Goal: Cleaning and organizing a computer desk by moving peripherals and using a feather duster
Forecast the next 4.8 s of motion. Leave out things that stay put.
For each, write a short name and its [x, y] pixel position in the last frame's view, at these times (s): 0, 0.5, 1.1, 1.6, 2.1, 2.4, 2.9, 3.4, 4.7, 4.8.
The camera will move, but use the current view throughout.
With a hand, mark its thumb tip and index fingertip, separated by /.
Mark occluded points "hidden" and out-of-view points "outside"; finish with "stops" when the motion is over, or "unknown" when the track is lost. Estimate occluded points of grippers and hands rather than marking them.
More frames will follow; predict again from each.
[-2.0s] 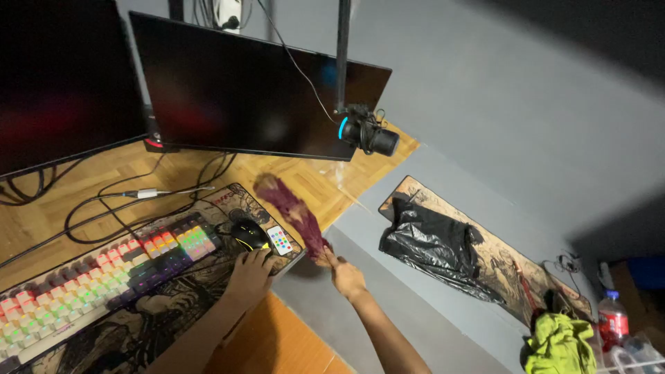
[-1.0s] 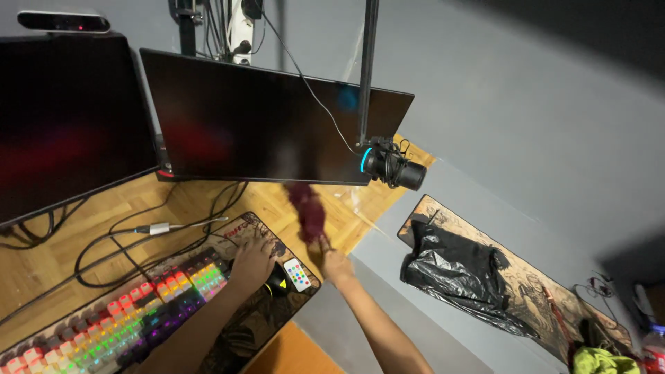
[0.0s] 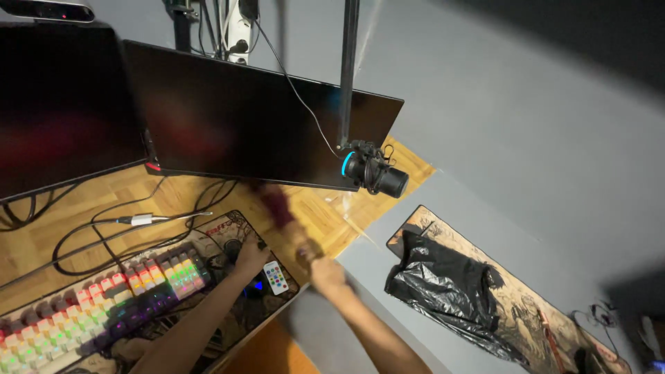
maroon feather duster: [283, 216] [314, 221] [354, 215] [355, 220] [334, 222] [328, 218] [348, 218] [314, 222] [336, 202] [338, 203]
left hand: [269, 245]/[258, 228] [288, 252]/[282, 247] [314, 250]/[305, 250] [325, 247]/[309, 242] [307, 250]/[302, 229] [290, 250]/[286, 230] [275, 248]/[273, 227] [287, 247]/[286, 226] [266, 221]/[256, 204] [267, 224]/[259, 205]
right hand: [316, 270]/[318, 272] [344, 271]/[338, 253] [367, 263]/[366, 249] [369, 267]/[373, 271] [360, 272]/[366, 274] [347, 272]/[352, 270] [363, 267]/[365, 272] [344, 269]/[347, 274] [338, 211]/[344, 210] [338, 215]/[345, 207]

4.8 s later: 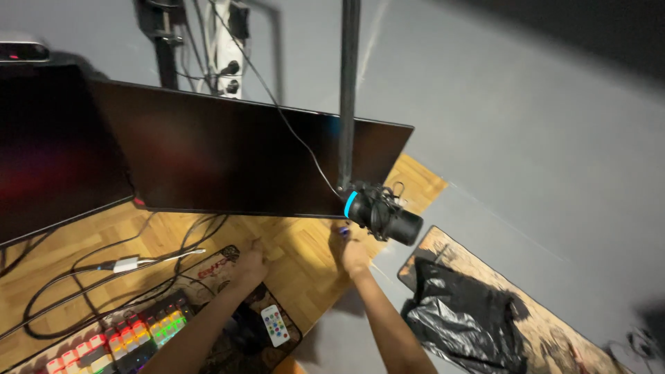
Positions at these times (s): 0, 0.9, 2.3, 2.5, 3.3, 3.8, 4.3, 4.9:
maroon feather duster: [344, 230] [372, 234] [366, 232] [308, 241] [315, 220] [280, 263] [375, 251] [411, 286]
left hand: [268, 257]/[259, 235] [288, 288]/[286, 265] [286, 296]/[287, 270] [278, 290]/[281, 266] [238, 303]/[235, 278] [241, 312]/[241, 284] [295, 318]/[299, 296] [377, 360]/[382, 337]
right hand: [344, 243]/[351, 234] [379, 294]/[383, 297] [371, 301]/[375, 289] [351, 302]/[353, 307] [326, 284]/[329, 286] [319, 334]/[328, 331] [405, 343]/[411, 325] outside

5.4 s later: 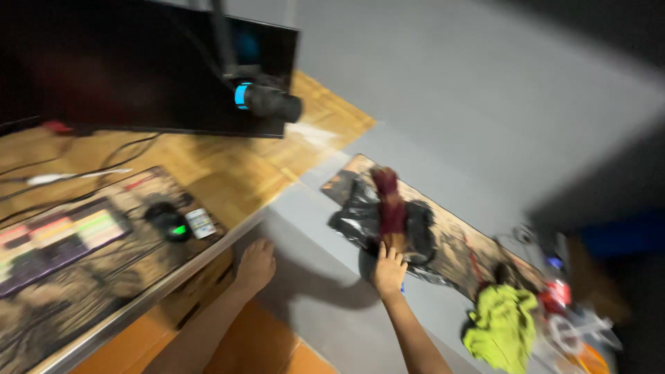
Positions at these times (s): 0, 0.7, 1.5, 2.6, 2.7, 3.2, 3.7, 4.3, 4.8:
maroon feather duster: [391, 215] [365, 175] stops
black LED gaming mouse: [167, 221] [167, 221] [184, 200] [244, 155] [245, 158] [247, 159] [253, 155] stops
RGB backlit keyboard: [50, 245] [50, 245] [50, 245] [50, 245] [50, 245] [50, 245] [50, 245] [30, 267] [39, 267]
left hand: [273, 259]/[272, 244] [129, 291]/[121, 275] [164, 228]/[171, 213] [232, 172]/[237, 168] [227, 175]/[229, 180] [206, 178]/[205, 172] [41, 237]/[46, 229] outside outside
right hand: [380, 267]/[384, 243] [184, 258]/[192, 216] [186, 217]/[198, 177] [240, 156]/[247, 143] [243, 160]/[248, 141] [237, 163]/[237, 147] [152, 210]/[156, 192] [148, 214]/[153, 204] [140, 206]/[150, 207]

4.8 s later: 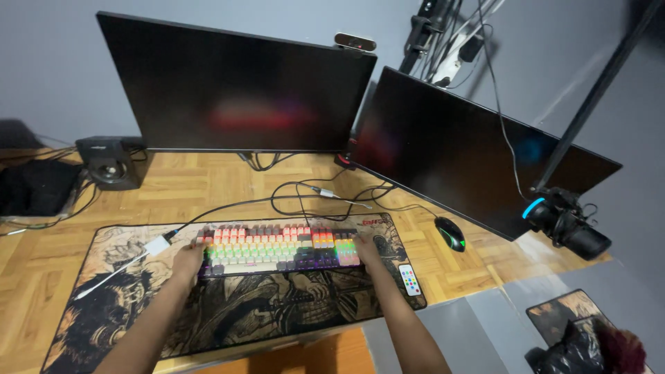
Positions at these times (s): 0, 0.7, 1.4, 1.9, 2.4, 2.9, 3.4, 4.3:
RGB backlit keyboard: [279, 249] [349, 239] [409, 242] [415, 241] [408, 254] [413, 263] [380, 257] [366, 260]
black cable with white adapter: [325, 192] [325, 192] [325, 192] [325, 192] [325, 192] [325, 192] [325, 192] [377, 198]
left hand: [209, 240]/[200, 251] [296, 210]/[282, 210] [365, 206]/[354, 202] [369, 203]/[361, 201] [361, 214]/[347, 221] [367, 218]/[358, 232] [340, 220]/[324, 232] [354, 209]/[357, 210]
right hand: [347, 234]/[348, 235] [421, 239]/[422, 241] [483, 259]/[481, 264] [486, 261]/[487, 268] [487, 257]/[481, 265] [487, 274]/[482, 284] [450, 247]/[444, 258] [424, 235]/[423, 227]

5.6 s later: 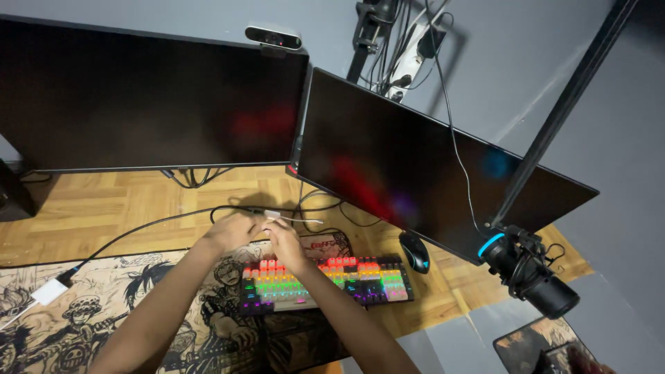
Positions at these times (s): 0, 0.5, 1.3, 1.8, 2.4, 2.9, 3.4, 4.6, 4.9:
RGB backlit keyboard: [326, 284] [326, 284] [314, 292] [317, 266] [361, 274] [390, 278] [410, 279] [412, 286] [412, 286]
small white remote: [361, 317] [361, 317] [361, 317] [361, 317] [361, 317] [361, 317] [361, 317] [395, 294] [430, 286]
left hand: [264, 224]/[260, 228] [229, 246]/[228, 233] [244, 265]/[233, 262] [260, 267]/[251, 270] [334, 296]/[341, 289] [381, 319]/[364, 294] [421, 330]/[401, 315] [392, 296]/[379, 280] [377, 299]/[372, 285]
right hand: [266, 228]/[259, 226] [353, 248]/[354, 238] [385, 307]/[383, 302] [372, 245]/[373, 248] [392, 250]/[380, 258] [418, 278]/[406, 286] [441, 295]/[442, 299] [395, 299]/[400, 288] [416, 296]/[430, 280]

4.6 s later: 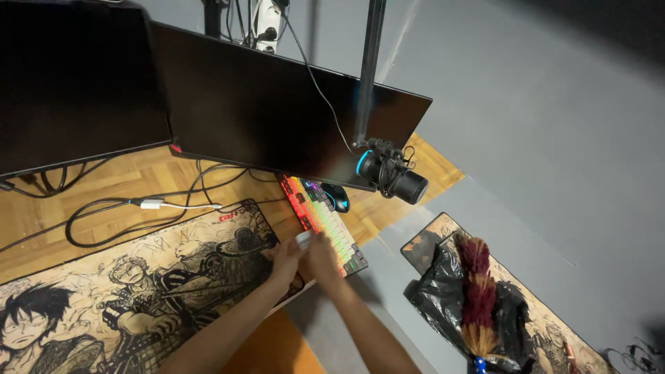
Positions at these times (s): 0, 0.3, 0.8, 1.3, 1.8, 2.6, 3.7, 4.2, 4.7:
maroon feather duster: [479, 301] [479, 301] [479, 301] [479, 301] [501, 352] [491, 332] outside outside outside
small white remote: [304, 239] [334, 222] [336, 243] stops
left hand: [307, 244]/[295, 235] [296, 252]/[290, 242] [231, 306]/[226, 284] [226, 333]/[221, 315] [353, 358]/[363, 341] [385, 340]/[386, 324] [167, 368]/[150, 344] outside/[45, 361] outside
right hand: [310, 245]/[313, 234] [330, 237]/[339, 220] [261, 249]/[267, 232] [293, 258]/[291, 255] [448, 358]/[462, 348] [431, 353]/[428, 353] [242, 363]/[243, 345] [161, 355]/[164, 337] outside

